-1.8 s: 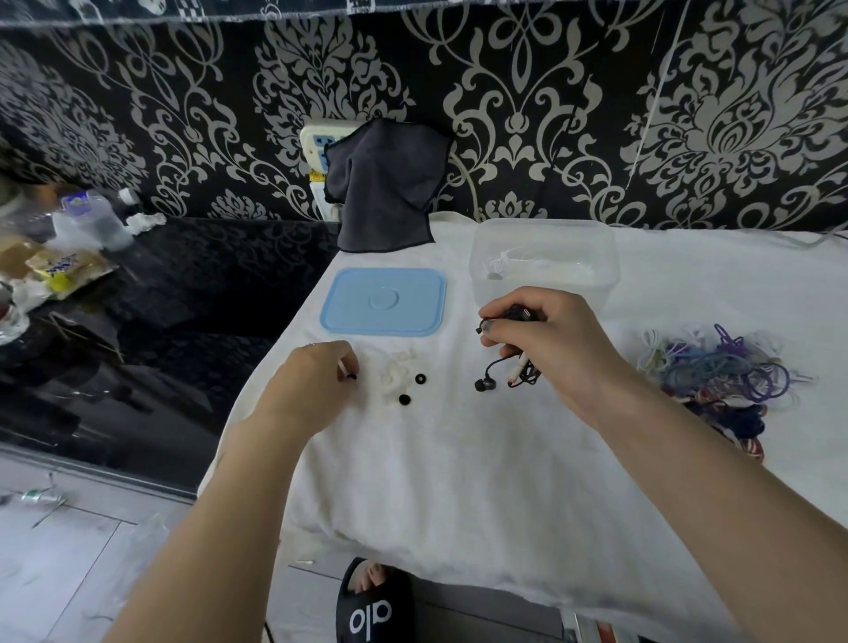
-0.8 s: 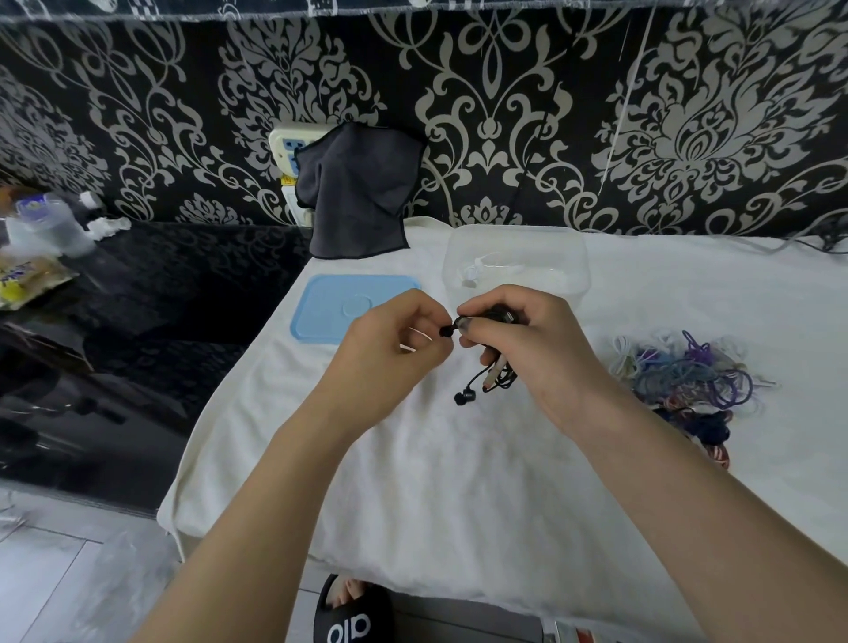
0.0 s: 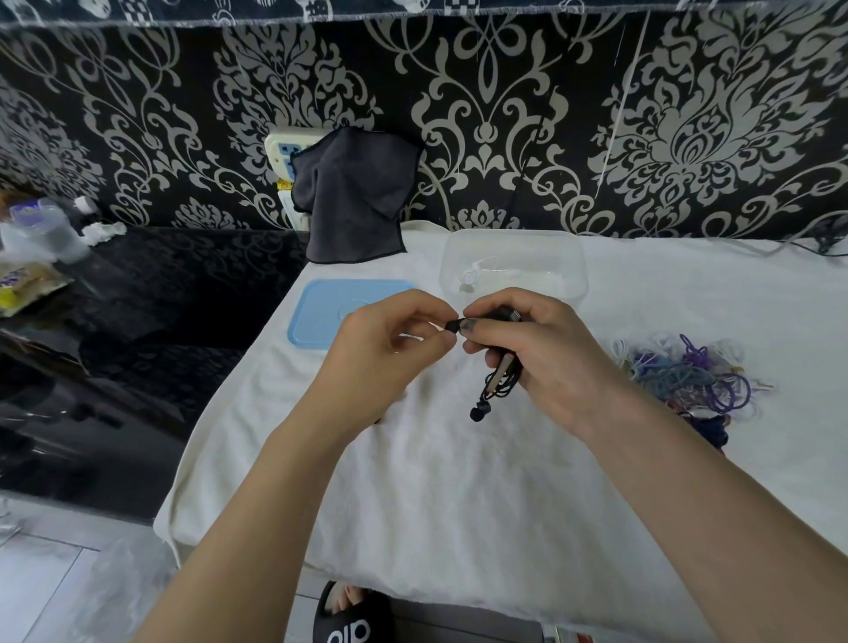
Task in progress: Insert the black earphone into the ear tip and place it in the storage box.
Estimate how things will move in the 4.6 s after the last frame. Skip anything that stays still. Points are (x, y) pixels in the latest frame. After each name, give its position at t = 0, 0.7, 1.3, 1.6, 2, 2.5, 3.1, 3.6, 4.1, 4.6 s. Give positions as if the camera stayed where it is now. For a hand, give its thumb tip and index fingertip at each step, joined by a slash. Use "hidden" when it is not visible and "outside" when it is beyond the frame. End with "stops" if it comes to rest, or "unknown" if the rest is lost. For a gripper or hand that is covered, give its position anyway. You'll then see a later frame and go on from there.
black ear tip: (452, 326) (457, 336) (458, 330) (458, 326) (466, 319) (462, 312) (462, 300) (468, 304) (462, 323) (467, 323)
left hand: (448, 334)/(457, 324) (457, 349)/(451, 336) (453, 340)/(454, 326) (450, 330)/(448, 326) (465, 322)/(456, 320) (454, 317)/(448, 315) (453, 313)/(450, 311) (454, 309)/(453, 315) (458, 326)/(456, 324) (452, 321)/(454, 326)
right hand: (466, 330)/(463, 320) (464, 343)/(465, 339) (471, 339)/(472, 335) (465, 334)/(470, 329) (472, 324)/(474, 320) (473, 319)/(475, 314) (465, 307)/(466, 310) (468, 308)/(467, 309) (478, 326)/(474, 321) (473, 325)/(474, 318)

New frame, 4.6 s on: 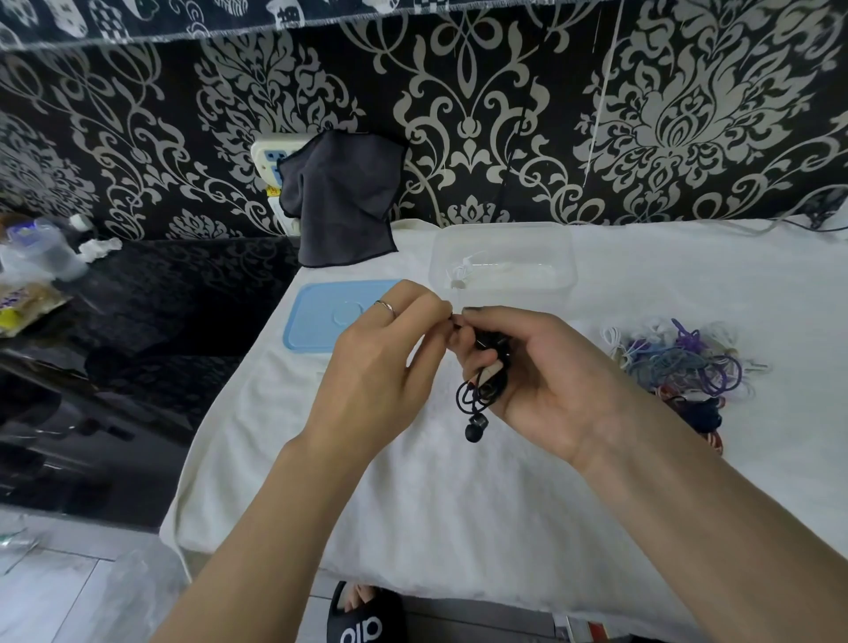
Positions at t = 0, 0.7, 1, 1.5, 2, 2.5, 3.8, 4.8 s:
black earphones: (489, 371) (488, 364) (485, 367) (504, 367) (509, 367) (507, 365) (510, 349) (491, 254)
black ear tip: (453, 320) (437, 303) (429, 302) (440, 308) (441, 313) (445, 308) (455, 292) hidden
left hand: (438, 318)/(441, 323) (436, 311)/(442, 302) (428, 308)/(429, 298) (438, 322)/(439, 303) (448, 325)/(441, 309) (448, 319)/(439, 314) (457, 304)/(447, 290) (444, 269)/(433, 242)
right hand: (459, 321)/(460, 314) (461, 312)/(458, 305) (454, 323)/(442, 313) (455, 316)/(452, 317) (460, 318)/(466, 327) (459, 313)/(464, 322) (474, 297)/(466, 295) (472, 232)/(474, 226)

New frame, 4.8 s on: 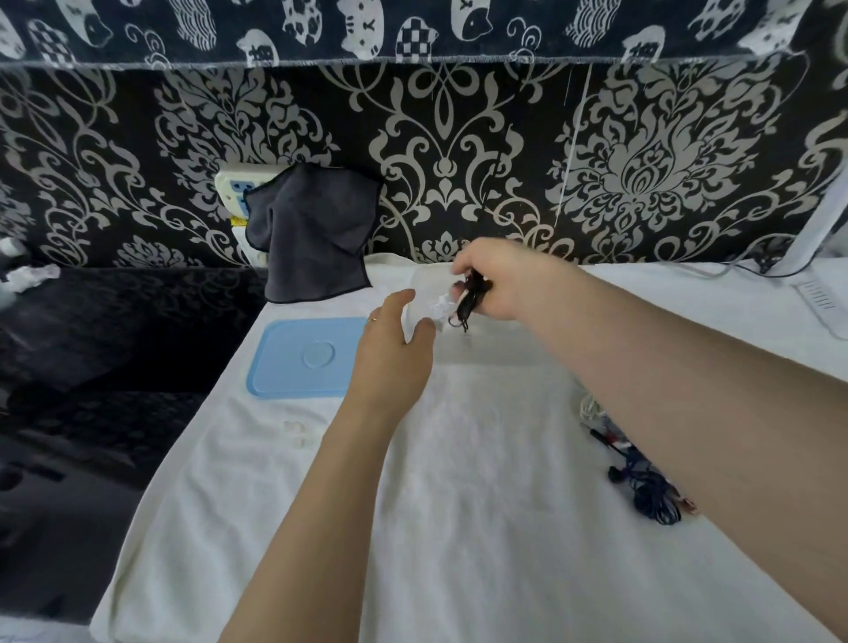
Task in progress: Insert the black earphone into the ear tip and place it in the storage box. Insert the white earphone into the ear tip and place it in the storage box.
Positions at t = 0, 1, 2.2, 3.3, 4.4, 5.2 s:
black earphones: (470, 297) (448, 319) (458, 320) stops
white earphones: (590, 410) (590, 410) (628, 460) (545, 425) (424, 467) (470, 476)
left hand: (424, 313)/(411, 284) (427, 338)/(414, 299) (524, 449)/(516, 423) (500, 433)/(500, 447) (312, 406)/(330, 398) (354, 417)/(353, 412)
right hand: (451, 274)/(453, 268) (453, 287)/(450, 284) (598, 377)/(592, 358) (534, 378)/(519, 364) (434, 433)/(419, 432) (448, 415)/(435, 407)

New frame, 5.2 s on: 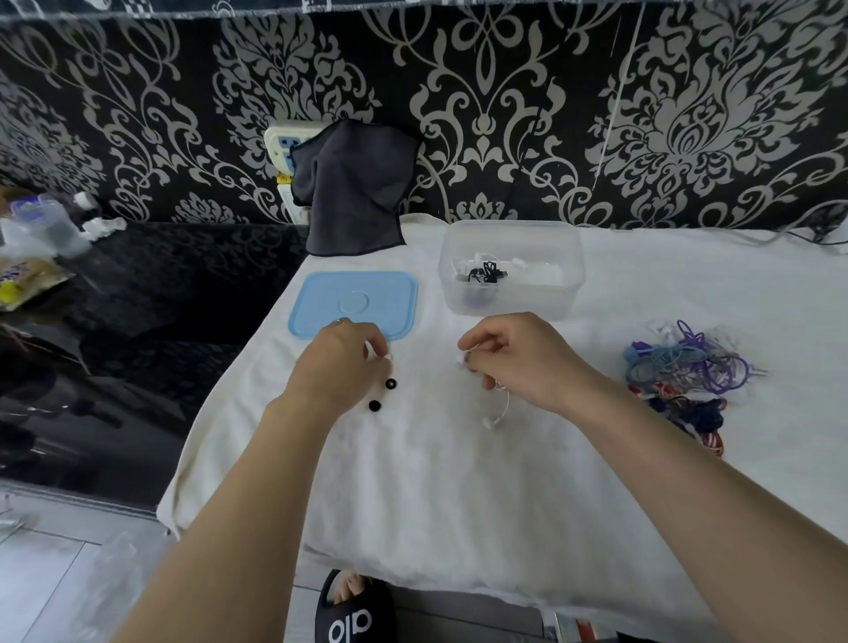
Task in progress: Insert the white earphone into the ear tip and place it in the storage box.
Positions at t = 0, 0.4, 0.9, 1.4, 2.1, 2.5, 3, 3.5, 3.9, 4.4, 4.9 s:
white earphones: (490, 395) (519, 371) (531, 364) (537, 361) (534, 356) (530, 356) (530, 356) (531, 360) (530, 332) (541, 323) (507, 367)
white ear tip: hidden (447, 331) (476, 317) (481, 309) (488, 303) (489, 301) (488, 305) (490, 301) hidden hidden hidden
left hand: (385, 358)/(384, 354) (443, 332)/(441, 333) (468, 325)/(474, 321) (470, 313)/(481, 316) (476, 311)/(483, 308) (477, 307)/(489, 308) (485, 311)/(491, 314) (474, 305)/(488, 309) (461, 369)/(487, 363) (515, 360)/(526, 375) (497, 333)/(490, 351)
right hand: (473, 357)/(461, 350) (482, 329)/(472, 320) (496, 312)/(493, 309) (500, 309)/(498, 305) (503, 313)/(495, 304) (501, 308)/(502, 299) (496, 309)/(504, 304) (501, 306)/(499, 302) (521, 276)/(526, 277) (542, 279)/(546, 277) (527, 340)/(511, 333)

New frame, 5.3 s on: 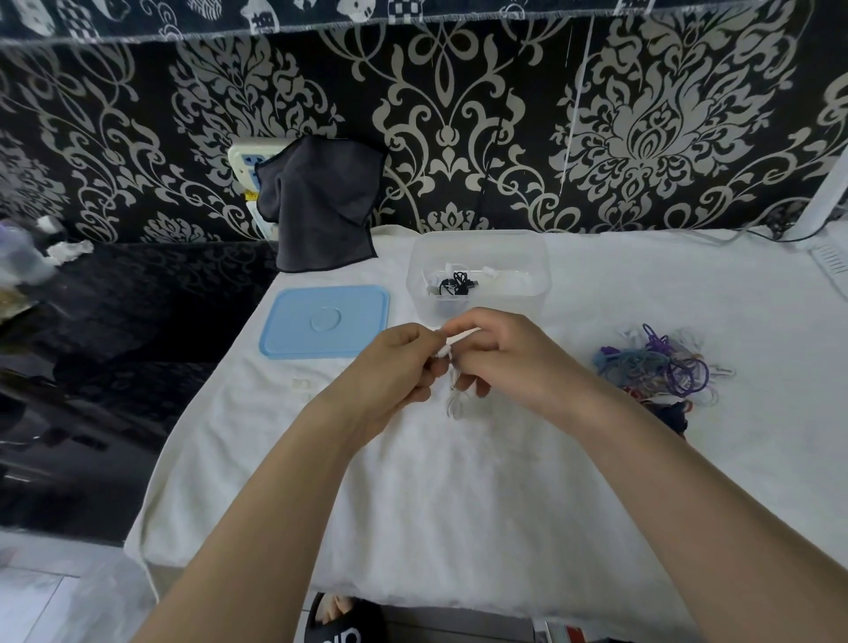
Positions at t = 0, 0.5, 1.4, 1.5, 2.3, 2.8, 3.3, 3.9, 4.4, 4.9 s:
white earphones: (456, 392) (451, 378) (449, 373) (448, 372) (450, 377) (447, 377) (450, 377) (447, 367) (449, 364) (448, 360)
white ear tip: hidden hidden (427, 334) (428, 332) (436, 329) (440, 327) (446, 323) (449, 312) stops
left hand: (445, 337)/(443, 355) (400, 360)/(423, 346) (416, 345)/(435, 338) (417, 342)/(432, 331) (426, 340)/(434, 329) (428, 340)/(435, 328) (440, 333)/(449, 327) (438, 311)/(444, 316) (444, 322)/(447, 298) (449, 375)/(463, 353)
right hand: (464, 358)/(442, 338) (458, 331)/(452, 334) (451, 327)/(445, 331) (452, 328)/(446, 331) (451, 328)/(444, 327) (449, 330)/(457, 324) (455, 330)/(462, 324) (451, 314)/(449, 316) stops

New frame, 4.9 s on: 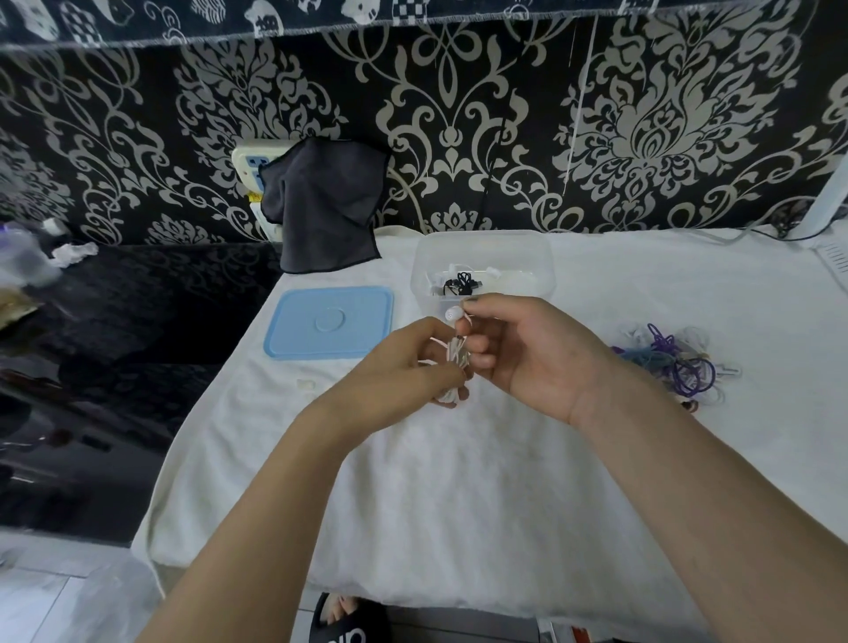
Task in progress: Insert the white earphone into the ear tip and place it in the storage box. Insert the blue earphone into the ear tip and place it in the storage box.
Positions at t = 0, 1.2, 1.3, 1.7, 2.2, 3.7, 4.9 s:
white earphones: (453, 361) (463, 233) (453, 249) (436, 281) (442, 284) stops
blue earphones: (641, 359) (641, 359) (641, 359) (641, 359) (641, 359) (502, 381) (435, 400)
left hand: (455, 375)/(468, 354) (425, 303)/(421, 273) (427, 312)/(424, 284) (429, 329)/(434, 299) (504, 368)/(502, 336) (455, 370)/(458, 385) (313, 368)/(337, 360)
right hand: (460, 312)/(453, 314) (471, 226)/(471, 240) (457, 236)/(462, 246) (441, 282)/(453, 281) (603, 333)/(593, 318) (518, 353)/(511, 347) (422, 346)/(428, 363)

